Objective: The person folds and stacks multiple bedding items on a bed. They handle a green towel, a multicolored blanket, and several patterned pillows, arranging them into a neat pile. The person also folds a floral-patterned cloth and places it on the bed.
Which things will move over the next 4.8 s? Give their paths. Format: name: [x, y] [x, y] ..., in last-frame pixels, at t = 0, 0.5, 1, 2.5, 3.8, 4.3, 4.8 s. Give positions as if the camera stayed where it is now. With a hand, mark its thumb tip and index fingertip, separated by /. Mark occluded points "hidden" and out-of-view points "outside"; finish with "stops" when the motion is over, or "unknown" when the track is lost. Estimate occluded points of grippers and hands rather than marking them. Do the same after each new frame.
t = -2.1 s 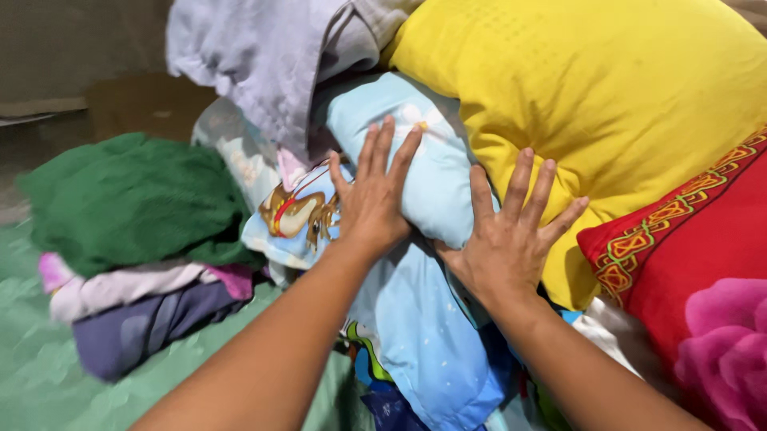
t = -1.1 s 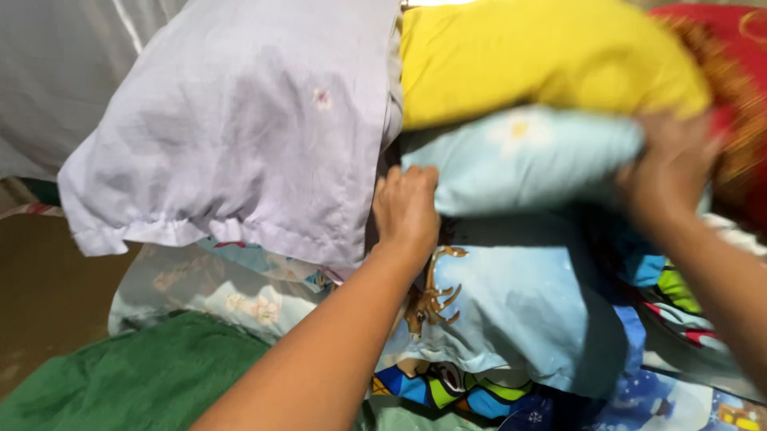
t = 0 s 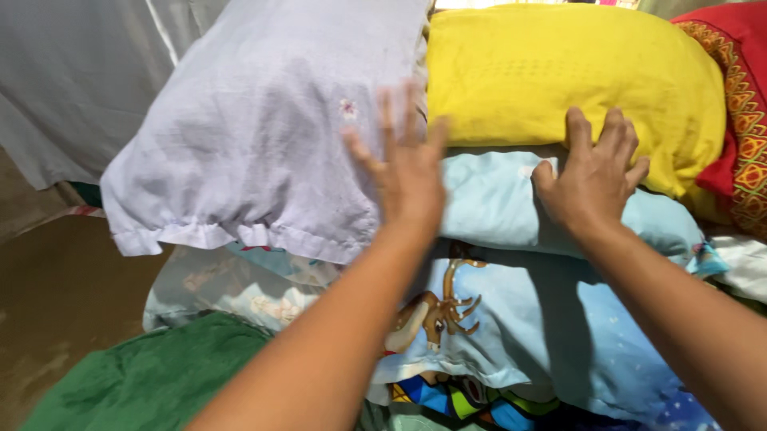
light blue daisy pillow: [539, 210] [526, 208] [591, 191] [555, 174] [555, 174] [555, 174] [571, 174]
blue reindeer pillow: [527, 323] [527, 323] [527, 323] [515, 279] [536, 265] [515, 248] [557, 305]
lavender ruffled pillow: [270, 132] [264, 119] [260, 118] [263, 133] stops
left hand: [412, 163]/[441, 128] [363, 180]/[376, 144] [357, 206]/[366, 190] [436, 179]/[413, 189] [423, 219]/[420, 199] [413, 246]/[409, 211] [503, 202]/[453, 166]
right hand: [544, 168]/[573, 115] [535, 172]/[550, 125] [496, 181]/[495, 144] [433, 257]/[444, 178] [640, 300]/[649, 269] [615, 248]/[624, 232] [704, 240]/[729, 204]

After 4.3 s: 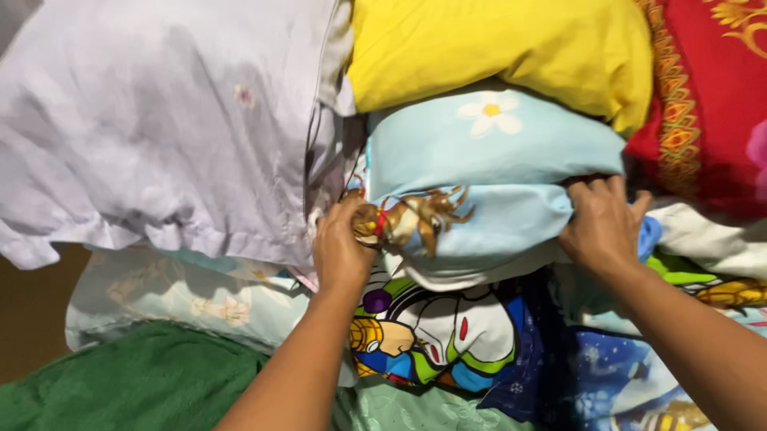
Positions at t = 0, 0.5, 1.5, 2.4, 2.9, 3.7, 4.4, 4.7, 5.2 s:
light blue daisy pillow: [497, 144] [518, 152] [462, 149] [495, 132] [517, 164] [529, 173] [500, 188] [503, 184] [521, 165]
blue reindeer pillow: [473, 227] [515, 282] stops
left hand: [373, 234]/[365, 199] [456, 183]/[404, 150] [531, 137]/[530, 95] [594, 100]/[590, 76] [621, 162]/[609, 104] [510, 164]/[476, 114] [464, 192]/[439, 141] [461, 192]/[429, 146] [439, 190]/[395, 165]
right hand: [567, 218]/[574, 203] [643, 207]/[663, 171] [703, 223]/[740, 158] [748, 199]/outside [681, 219]/[721, 157] [681, 225]/[725, 154] [522, 178]/[553, 135] [516, 175]/[544, 133] [486, 171]/[486, 124]

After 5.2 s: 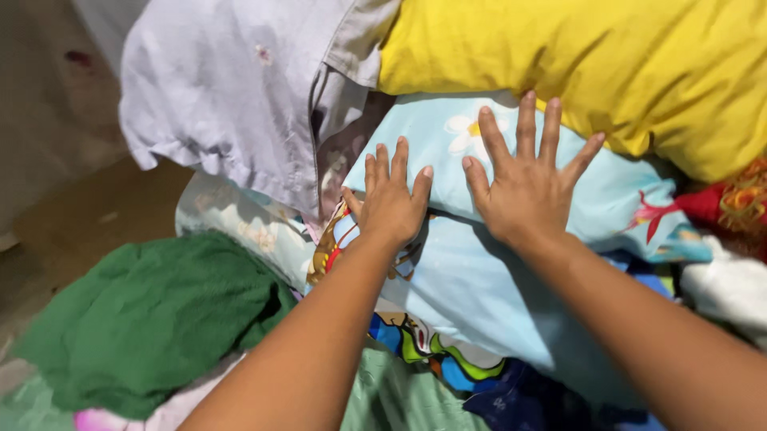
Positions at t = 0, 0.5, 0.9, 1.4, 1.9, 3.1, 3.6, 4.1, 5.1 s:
light blue daisy pillow: [503, 162] [487, 174] [430, 151] stops
lavender ruffled pillow: [246, 90] [246, 90] [246, 90] [264, 63] [301, 62] [233, 87] stops
green towel: [150, 317] [150, 317] [150, 317] [150, 317] [150, 317] [150, 317] [127, 289] [73, 305] [56, 288]
left hand: [431, 173]/[400, 140] [380, 161]/[372, 143] [236, 68]/[219, 50] [134, 24]/[148, 80] [252, 20]/[229, 23] [241, 199]/[212, 191] [148, 281]/[123, 338] [135, 266]/[161, 262] [84, 260]/[156, 264]
right hand: [468, 161]/[483, 110] [463, 175]/[481, 125] [502, 165]/[525, 120] [349, 23]/[381, 19] [327, 32]/[396, 13] [345, 204]/[359, 142] [346, 192]/[372, 135] [296, 254]/[322, 219] [212, 249]/[216, 265]

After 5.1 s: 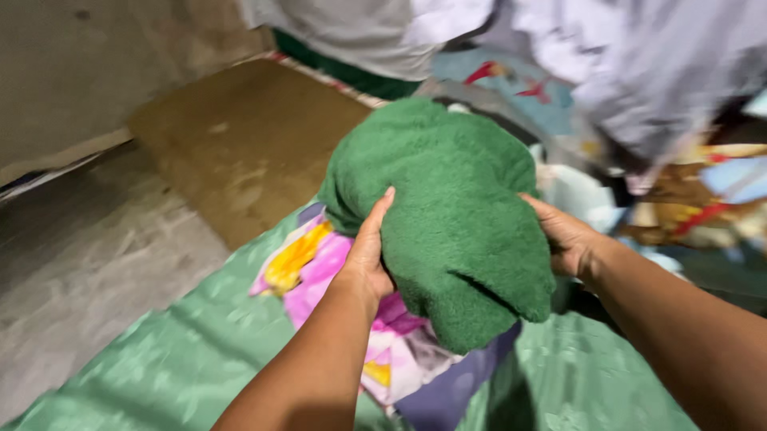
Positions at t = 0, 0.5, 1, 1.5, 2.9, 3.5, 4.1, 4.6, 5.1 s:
green towel: [437, 215] outside outside outside outside outside outside outside outside
left hand: [390, 187]/[428, 203] [765, 188]/outside outside outside outside outside outside/[666, 357] [730, 413]/[663, 348] outside/[697, 347]
right hand: [511, 193]/[486, 213] outside outside outside outside outside outside outside outside

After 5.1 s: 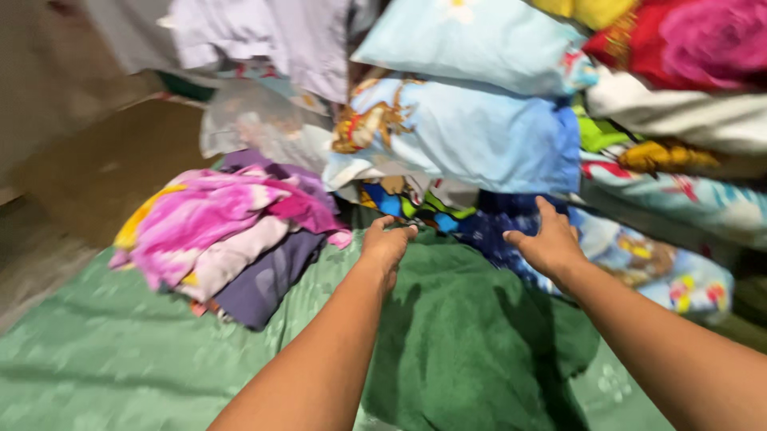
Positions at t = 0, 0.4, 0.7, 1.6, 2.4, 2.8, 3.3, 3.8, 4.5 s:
pink and yellow blanket: [216, 221] [216, 221] [216, 221] [209, 217] [196, 212] [173, 207] [225, 209] [355, 211] [376, 269]
left hand: [417, 228]/[394, 216] [355, 208]/[332, 203] [307, 197]/[291, 192] [210, 228]/[194, 273] [264, 233]/[270, 239] [203, 220]/[192, 272] [271, 190]/[298, 193] [404, 162]/[417, 153] [414, 238]/[419, 230]
right hand: [507, 237]/[543, 197] [441, 214]/[466, 173] [387, 202]/[414, 166] [323, 226]/[355, 197] [279, 207]/[284, 226] [270, 194]/[273, 191] [362, 236]/[364, 229] [537, 255]/[543, 223] [522, 272]/[562, 252]

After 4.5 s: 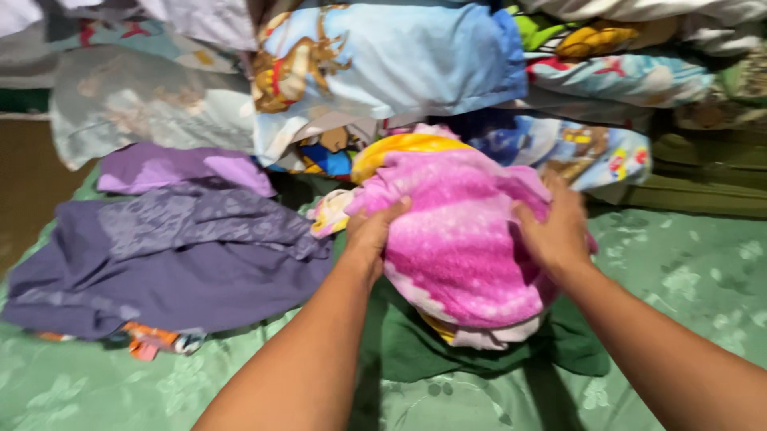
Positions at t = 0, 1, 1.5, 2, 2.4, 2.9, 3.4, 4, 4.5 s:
pink and yellow blanket: [461, 233] [172, 261] stops
dark purple garment: [174, 263] [233, 256] [249, 241] [257, 250] [283, 233] [292, 239] [305, 232] [408, 159] [609, 109]
left hand: [409, 206]/[401, 199] [185, 282]/[136, 295] [180, 258]/[189, 265] [298, 268]/[303, 268] [189, 287]/[165, 289] [229, 251]/[192, 262] [243, 204]/[231, 215] [296, 114]/[359, 121] [463, 27]/[509, 59]
right hand: [521, 208]/[549, 179] [343, 246]/[344, 205] [332, 243]/[336, 210] [290, 242]/[292, 258] [357, 186]/[361, 175] [349, 228]/[344, 213] [325, 193]/[314, 178] [367, 108]/[357, 117] [675, 3]/outside

